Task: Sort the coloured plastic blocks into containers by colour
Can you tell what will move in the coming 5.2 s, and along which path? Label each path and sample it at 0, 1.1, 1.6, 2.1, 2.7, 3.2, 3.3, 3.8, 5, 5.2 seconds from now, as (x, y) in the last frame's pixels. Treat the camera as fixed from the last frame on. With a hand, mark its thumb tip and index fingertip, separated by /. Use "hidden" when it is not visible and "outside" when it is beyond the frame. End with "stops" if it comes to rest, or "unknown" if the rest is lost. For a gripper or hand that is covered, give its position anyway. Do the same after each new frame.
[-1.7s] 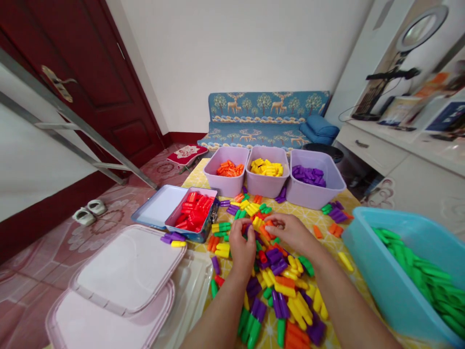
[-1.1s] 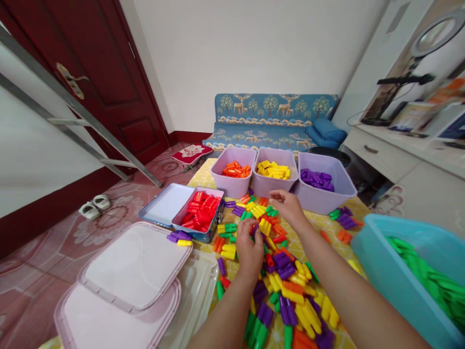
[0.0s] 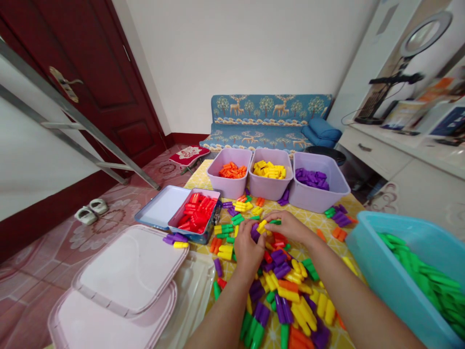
yellow plastic blocks: (262, 227) (280, 164) hidden hidden hidden hidden hidden hidden hidden hidden
yellow plastic block: (242, 207) (242, 207) (242, 206) (246, 207) (248, 216) (267, 231) (272, 233) hidden hidden hidden
left hand: (263, 234)/(259, 222) (265, 233)/(264, 228) (255, 231)/(258, 227) (255, 231)/(258, 226) (256, 232)/(257, 223) (256, 232)/(258, 225) (256, 232)/(259, 226) (257, 232)/(260, 227) (263, 233)/(265, 228) (264, 235)/(266, 232)
right hand: (265, 226)/(263, 225) (281, 183)/(280, 178) (246, 214)/(237, 205) (255, 214)/(253, 216) (252, 216)/(242, 208) (268, 225)/(261, 225) (276, 223)/(272, 224) (312, 230)/(307, 224) (287, 325)/(277, 278) (281, 273)/(279, 244)

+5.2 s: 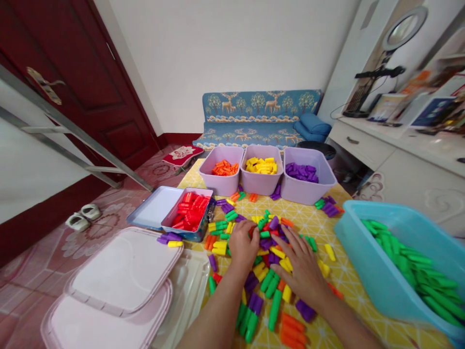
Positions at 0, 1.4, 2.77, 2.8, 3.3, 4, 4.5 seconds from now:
heap of mixed coloured blocks: (269, 267) (262, 261) (269, 264) stops
left hand: (256, 229)/(258, 226) (232, 238)/(230, 226) (246, 227)/(253, 225) (246, 229)/(254, 225) (257, 237)/(258, 216) (265, 227)/(265, 229) (261, 226)/(259, 214)
right hand: (273, 264)/(271, 237) (270, 236)/(272, 222) (295, 229)/(290, 229) (294, 230)/(288, 231) (271, 238)/(273, 222) (272, 235)/(270, 225) (274, 235)/(269, 226)

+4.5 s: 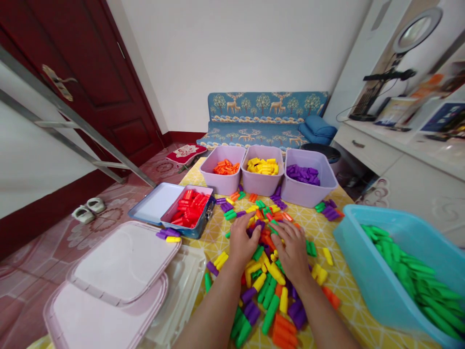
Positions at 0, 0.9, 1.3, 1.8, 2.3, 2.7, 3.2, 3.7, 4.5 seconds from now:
yellow plastic block: hidden hidden hidden (268, 242) (266, 231) (273, 230) (277, 228) (270, 233) hidden
left hand: (259, 226)/(258, 214) (243, 226)/(248, 217) (246, 227)/(251, 221) (252, 225)/(256, 222) (261, 233)/(265, 226) (267, 234)/(268, 226) (256, 227)/(261, 226) (243, 222)/(248, 216) (242, 223)/(246, 215)
right hand: (271, 236)/(267, 226) (274, 237)/(268, 225) (290, 253)/(283, 235) (267, 243)/(270, 230) (273, 232)/(273, 230) (276, 231)/(275, 227) (281, 229)/(281, 228) (274, 230)/(273, 227) (255, 216)/(246, 209)

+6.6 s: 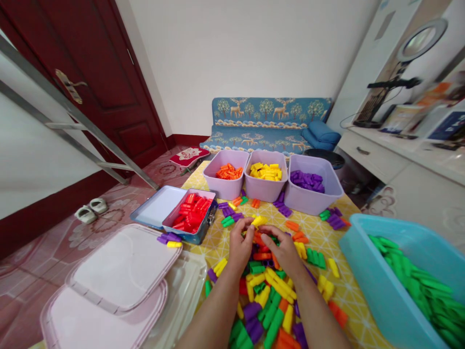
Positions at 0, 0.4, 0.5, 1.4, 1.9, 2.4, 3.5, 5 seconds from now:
left hand: (253, 225)/(255, 222) (255, 227)/(261, 226) (255, 228)/(261, 226) (255, 228)/(261, 226) (255, 228)/(260, 226) (255, 228)/(260, 226) (255, 229)/(260, 226) (237, 224)/(238, 217)
right hand: (262, 234)/(259, 230) (267, 231)/(267, 222) (267, 231)/(267, 226) (267, 231)/(267, 228) (266, 231)/(267, 227) (267, 231)/(267, 227) (267, 230)/(266, 226) (247, 235)/(242, 222)

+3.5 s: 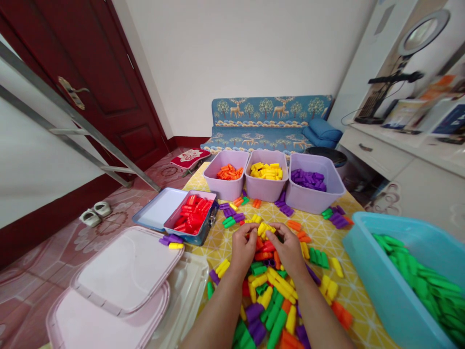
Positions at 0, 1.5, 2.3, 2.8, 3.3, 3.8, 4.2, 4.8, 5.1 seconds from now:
yellow plastic blocks: hidden (248, 227) (267, 226) (266, 235) (264, 236) (265, 235) (267, 229) (263, 229) (256, 228)
left hand: (256, 229)/(261, 227) (238, 224)/(239, 217) (256, 238)/(264, 224) (247, 231)/(253, 222) (252, 239)/(258, 228) (251, 238)/(257, 234) (256, 231)/(259, 229) (255, 228)/(255, 227) (252, 228)/(255, 232)
right hand: (268, 230)/(268, 226) (249, 236)/(243, 222) (264, 230)/(266, 215) (269, 230)/(264, 226) (265, 230)/(262, 228) (265, 229)/(262, 229) (274, 226)/(272, 225) (274, 230)/(270, 233) (271, 232)/(267, 235)

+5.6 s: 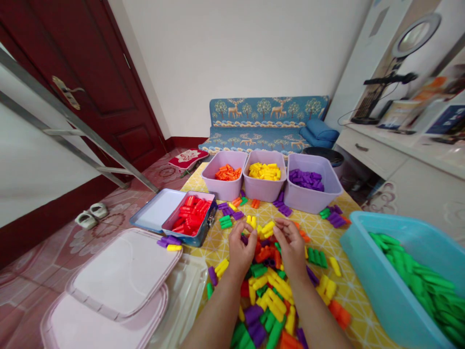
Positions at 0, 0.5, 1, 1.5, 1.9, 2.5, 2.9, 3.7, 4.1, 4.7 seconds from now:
yellow plastic blocks: (264, 229) (262, 230) (264, 230) (265, 228) (264, 228) (256, 226) (267, 205) hidden hidden hidden
red plastic block: hidden hidden hidden hidden hidden hidden (272, 237) (259, 233) (258, 236) (268, 241)
left hand: (254, 230)/(253, 236) (256, 235)/(254, 222) (259, 237)/(264, 226) (260, 235)/(262, 224) (249, 227)/(248, 217) (251, 231)/(250, 216) (248, 232)/(252, 219) (257, 243)/(259, 223) (256, 241)/(259, 218) (262, 247)/(271, 232)
right hand: (274, 227)/(275, 222) (273, 227)/(272, 224) (269, 228)/(269, 224) (265, 231)/(264, 220) (268, 225)/(266, 220) (255, 227)/(252, 219) (272, 209)/(270, 202) (261, 235)/(261, 223) (263, 237)/(261, 224) (270, 230)/(271, 230)

